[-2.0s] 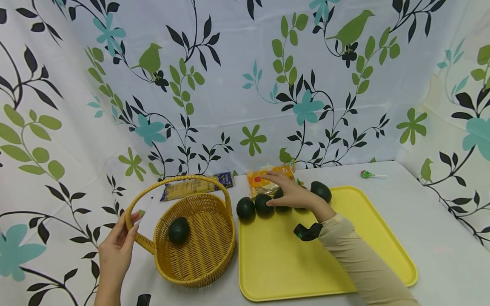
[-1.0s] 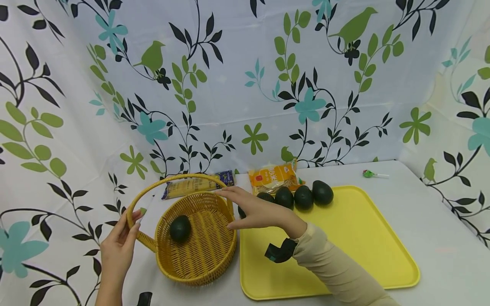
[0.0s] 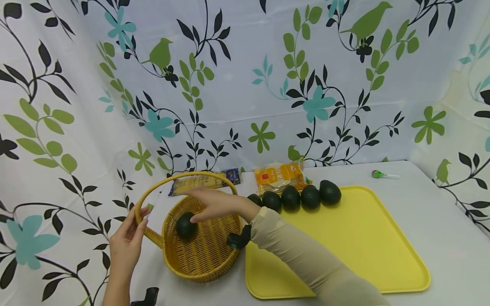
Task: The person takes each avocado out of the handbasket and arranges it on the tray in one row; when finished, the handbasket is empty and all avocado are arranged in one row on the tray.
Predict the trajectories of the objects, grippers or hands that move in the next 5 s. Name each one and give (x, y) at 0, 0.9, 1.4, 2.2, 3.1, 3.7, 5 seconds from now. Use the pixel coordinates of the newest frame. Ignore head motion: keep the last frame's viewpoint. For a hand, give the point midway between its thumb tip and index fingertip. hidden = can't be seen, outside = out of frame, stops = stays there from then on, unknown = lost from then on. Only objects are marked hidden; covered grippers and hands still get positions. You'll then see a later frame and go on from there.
dark green avocado: (187, 225) (186, 225) (185, 225) (186, 228) (187, 227) (185, 219) (205, 217)
right hand: (182, 206) (175, 218) (175, 225) (176, 229) (176, 230) (175, 221) (193, 218)

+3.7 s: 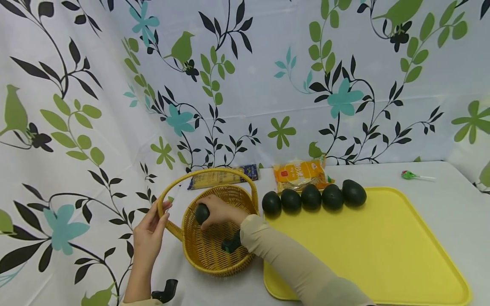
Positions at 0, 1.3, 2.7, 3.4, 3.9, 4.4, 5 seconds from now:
dark green avocado: (204, 213) (225, 213) (309, 191) (366, 176) (386, 176) (386, 192) (377, 191)
right hand: (195, 215) (213, 214) (297, 191) (352, 174) (372, 174) (373, 189) (366, 189)

